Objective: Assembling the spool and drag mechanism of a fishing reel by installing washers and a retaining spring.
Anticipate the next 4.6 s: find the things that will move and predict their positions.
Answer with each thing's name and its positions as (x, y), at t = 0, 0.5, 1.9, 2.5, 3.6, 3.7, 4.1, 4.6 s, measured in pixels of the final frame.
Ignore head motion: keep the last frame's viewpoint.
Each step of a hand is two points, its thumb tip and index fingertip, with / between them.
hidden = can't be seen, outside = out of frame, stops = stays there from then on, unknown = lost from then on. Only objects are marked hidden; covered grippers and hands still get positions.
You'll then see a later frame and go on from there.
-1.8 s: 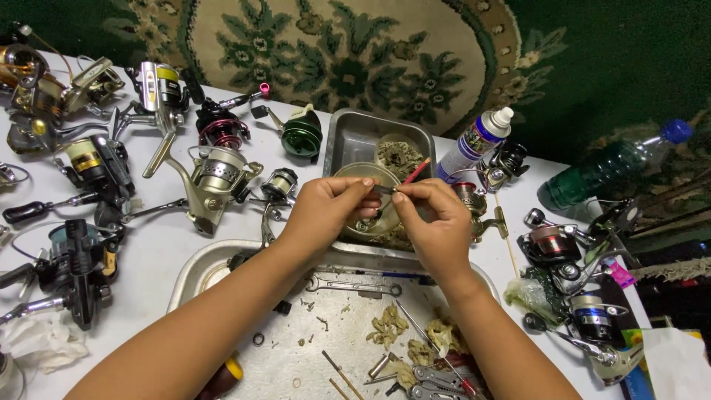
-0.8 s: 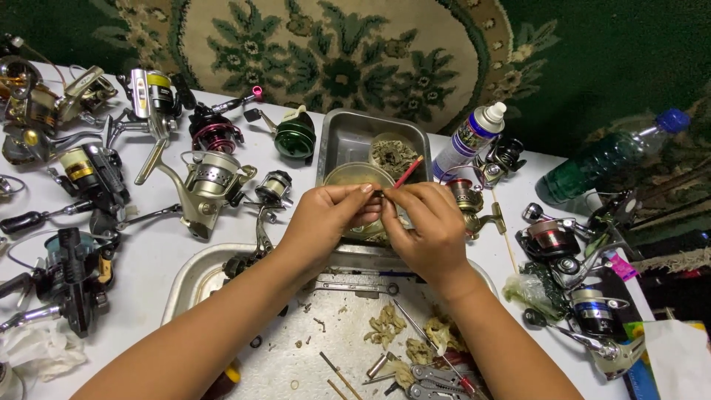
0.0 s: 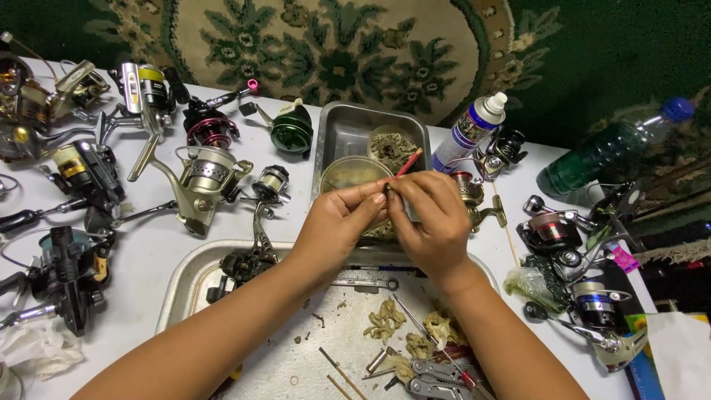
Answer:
left hand: (386, 197)/(391, 180) (387, 202)/(393, 183) (401, 214)/(401, 183) (391, 200)/(396, 183) (391, 201)/(396, 186) (392, 202)/(398, 186) (385, 197)/(395, 183) (386, 201)/(387, 187)

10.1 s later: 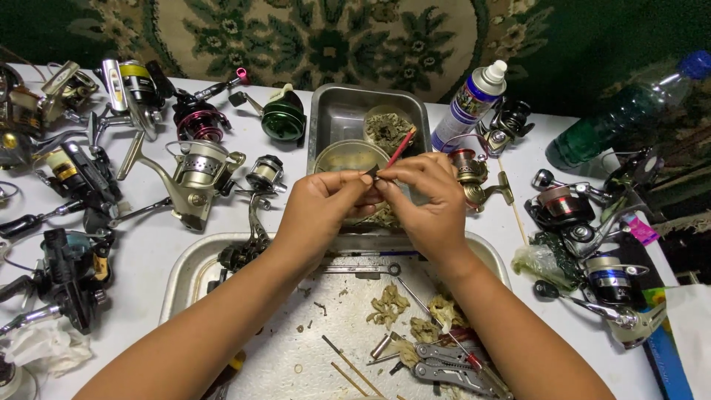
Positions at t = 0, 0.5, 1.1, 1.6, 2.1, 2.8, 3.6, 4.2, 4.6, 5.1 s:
left hand: (376, 182)/(381, 179) (376, 182)/(382, 179) (368, 191)/(373, 180) (365, 188)/(383, 178) (360, 193)/(381, 177) (377, 201)/(385, 178) (376, 186)/(390, 178) (371, 181)/(390, 170) stops

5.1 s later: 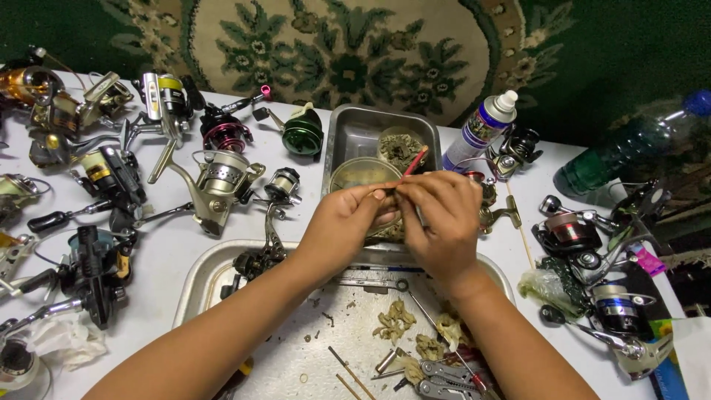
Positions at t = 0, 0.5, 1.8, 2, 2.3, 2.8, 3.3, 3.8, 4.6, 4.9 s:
right hand: (401, 190)/(401, 189) (397, 193)/(398, 192) (390, 199)/(392, 196) (390, 199)/(391, 196) (391, 197)/(390, 200) stops

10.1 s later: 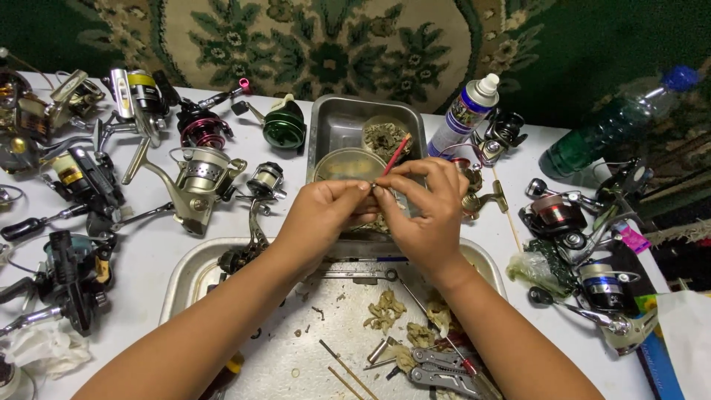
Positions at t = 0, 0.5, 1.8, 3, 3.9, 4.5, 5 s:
small dark tubular sleeve: (371, 188) (371, 187) (368, 189) (371, 173) (366, 258) (364, 309) (364, 309)
tiny metal reel fitting: hidden hidden hidden (422, 157) (438, 280) (428, 280) (410, 261)
left hand: (370, 186)/(380, 188) (367, 187)/(379, 188) (364, 186)/(381, 184) (363, 176)/(378, 166) (363, 313)/(383, 308) (418, 277)/(423, 282) (405, 263)/(405, 256)
right hand: (379, 186)/(379, 182) (382, 185)/(384, 185) (380, 187)/(379, 188) (421, 159)/(414, 154) (441, 299)/(442, 278) (430, 290)/(433, 263) (451, 325)/(436, 312)

